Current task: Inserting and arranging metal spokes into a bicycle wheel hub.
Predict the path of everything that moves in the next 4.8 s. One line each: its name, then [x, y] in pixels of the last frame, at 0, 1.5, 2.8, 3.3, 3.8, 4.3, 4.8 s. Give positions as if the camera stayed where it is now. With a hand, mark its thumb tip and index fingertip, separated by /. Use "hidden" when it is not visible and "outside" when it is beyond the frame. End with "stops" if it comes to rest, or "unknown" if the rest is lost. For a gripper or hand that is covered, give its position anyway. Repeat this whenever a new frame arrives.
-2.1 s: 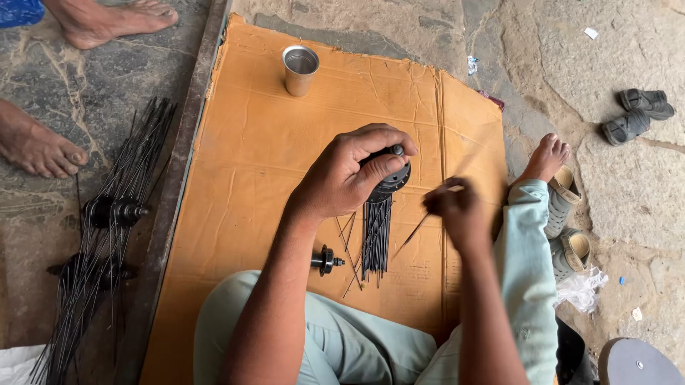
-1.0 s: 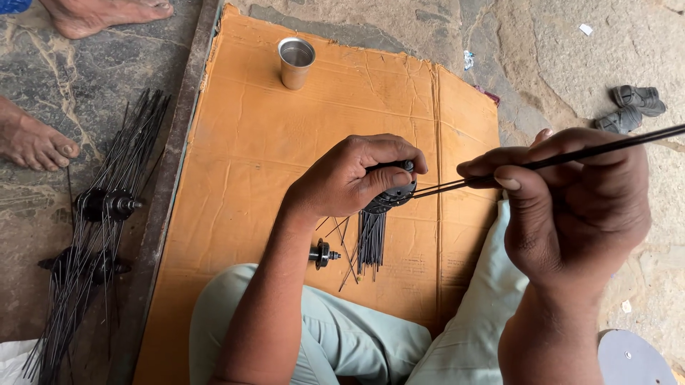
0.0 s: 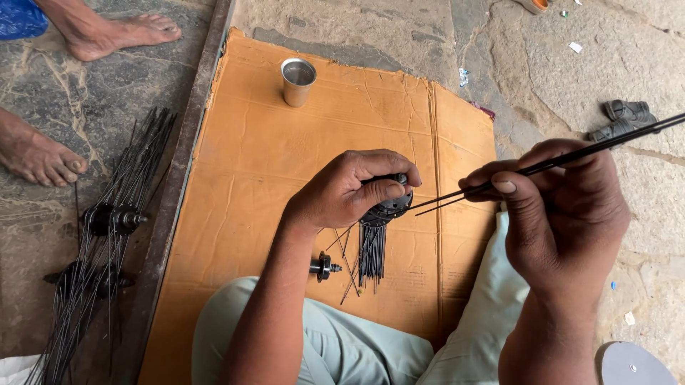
black bicycle wheel hub: [387, 200] [391, 199] [379, 189] [378, 188] [377, 191] [376, 193] [376, 198]
small bunch of black spokes: [546, 166] [540, 147] hidden hidden hidden hidden hidden
small bunch of black spokes: hidden hidden hidden [531, 209] [531, 213] [527, 209] [435, 197]
left hand: [406, 191]/[412, 184] [411, 195]/[416, 186] [393, 175]/[401, 171] [392, 174]/[399, 169] [396, 177]/[401, 175] [394, 180]/[402, 175] [396, 185]/[403, 180]
right hand: [508, 170]/[530, 159] [472, 167]/[475, 155] [383, 217]/[384, 227] [567, 208]/[586, 211] [574, 213]/[601, 214] [568, 212]/[594, 207] [443, 218]/[447, 198]

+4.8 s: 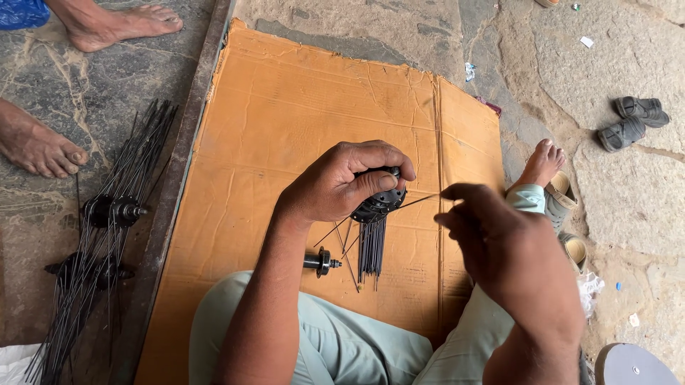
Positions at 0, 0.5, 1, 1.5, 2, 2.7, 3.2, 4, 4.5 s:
black bicycle wheel hub: [379, 196] [384, 192] [381, 184] [372, 182] [374, 180] [378, 180] [382, 177] [384, 183] [387, 183]
small bunch of black spokes: [439, 196] [531, 210] hidden hidden hidden hidden hidden hidden hidden
small bunch of black spokes: hidden hidden hidden hidden [531, 192] [449, 173] [525, 202] [452, 162] [519, 186]
left hand: [399, 182]/[407, 177] [403, 181]/[410, 173] [401, 176]/[406, 163] [397, 180]/[393, 154] [398, 177]/[393, 152] [404, 176]/[400, 151] [406, 177]/[401, 150] [409, 184]/[404, 156] [412, 185]/[408, 158]
right hand: [447, 216]/[451, 196] [478, 206]/[490, 210] [416, 201]/[425, 173] [389, 218]/[391, 224] [529, 186]/[537, 182] [445, 189]/[440, 178] [485, 195]/[486, 191] [452, 189]/[447, 165] [472, 186]/[468, 178]

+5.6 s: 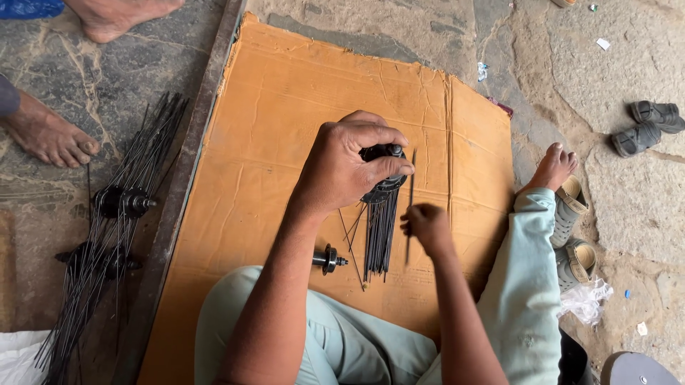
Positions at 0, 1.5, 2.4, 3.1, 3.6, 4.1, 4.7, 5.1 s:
black bicycle wheel hub: [384, 174] [391, 178] [395, 178] [393, 177] [399, 180] [396, 173] stops
small bunch of black spokes: [411, 209] [450, 197] [511, 199] [514, 203] [517, 192] [529, 232] [512, 211] [513, 211]
left hand: [411, 171]/[404, 143] [419, 178]/[409, 151] [422, 179]/[412, 151] [421, 177]/[410, 149] [425, 181]/[415, 154] [422, 173]/[409, 145] [422, 174]/[409, 146] [419, 169]/[404, 143]
right hand: [410, 208]/[406, 212] [437, 212]/[438, 205] [437, 199]/[440, 197] [436, 202]/[440, 198] [435, 197]/[432, 197] [467, 217]/[471, 207] [454, 201]/[457, 195] [461, 200]/[465, 194]

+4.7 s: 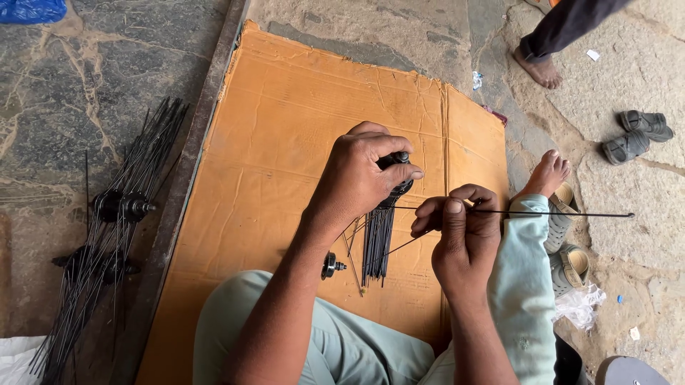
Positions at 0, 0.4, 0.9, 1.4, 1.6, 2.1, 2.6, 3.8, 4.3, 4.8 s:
black bicycle wheel hub: [395, 178] [394, 175] [389, 174] [388, 177] [392, 187] [401, 202] [404, 195] [406, 191] [410, 194] [409, 196]
small bunch of black spokes: [508, 212] [509, 212] [507, 219] [508, 222] [479, 208] [445, 196] [521, 252] [517, 233] hidden hidden
left hand: [421, 176]/[407, 149] [417, 171]/[403, 146] [414, 164]/[397, 146] [412, 163]/[396, 142] [413, 179]/[400, 163] [422, 199]/[413, 172] [429, 194]/[413, 166] [432, 193]/[415, 168] [436, 193]/[418, 168] [439, 192]/[420, 166]
right hand: [452, 202]/[455, 197] [459, 201]/[462, 196] [464, 208]/[467, 202] [464, 210]/[467, 206] [449, 204]/[450, 196] [432, 213]/[448, 180] [605, 270]/[591, 258] [613, 235]/[607, 223] [392, 241]/[435, 178] [366, 226]/[402, 187]

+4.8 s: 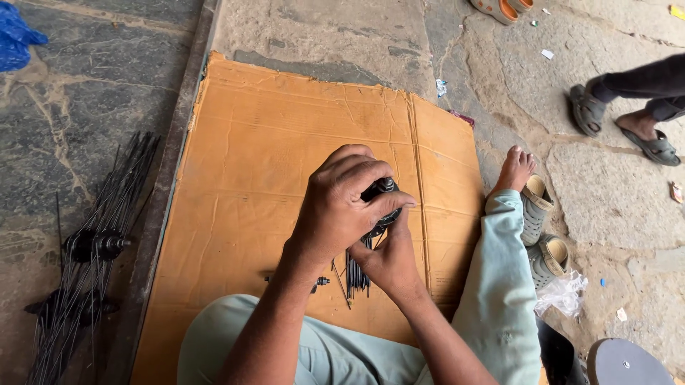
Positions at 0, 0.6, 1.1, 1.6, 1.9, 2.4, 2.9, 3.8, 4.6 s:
black bicycle wheel hub: [382, 205] [361, 205] [371, 209] [373, 197] [390, 187] [380, 193] [353, 203] [386, 245] [327, 257]
left hand: [408, 199]/[385, 176] [395, 192]/[367, 165] [398, 187]/[377, 168] [366, 173]/[382, 162] unknown
right hand: [346, 239]/[378, 197] [363, 268]/[368, 267] [389, 304]/[389, 313] [398, 297]/[396, 306] [406, 292]/[402, 293] [410, 301]/[406, 298] [399, 303]/[395, 303] [378, 295]/[383, 295] [349, 334]/[349, 335]

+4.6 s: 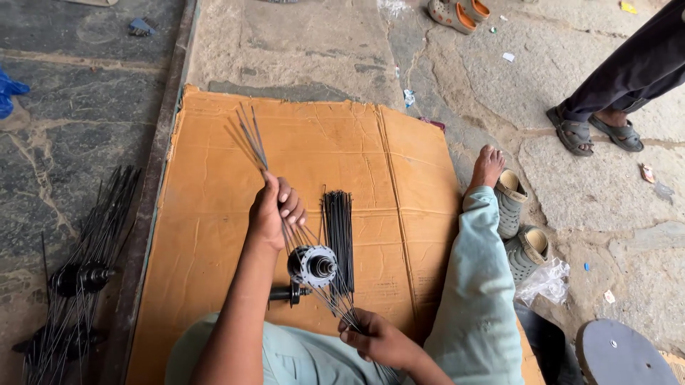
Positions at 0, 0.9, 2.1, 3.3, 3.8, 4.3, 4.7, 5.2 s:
black bicycle wheel hub: [314, 265] [295, 261] hidden [309, 241] stops
small bunch of black spokes: hidden hidden [239, 234] [433, 229] [428, 231] [427, 231] [430, 228] [425, 227]
left hand: [260, 172]/[279, 198] [231, 178]/[254, 203] [245, 165]/[265, 185] [233, 161]/[259, 184] stops
right hand: [344, 339]/[345, 340] [360, 263]/[347, 255] [256, 231]/[252, 225] [416, 234]/[419, 229] stops

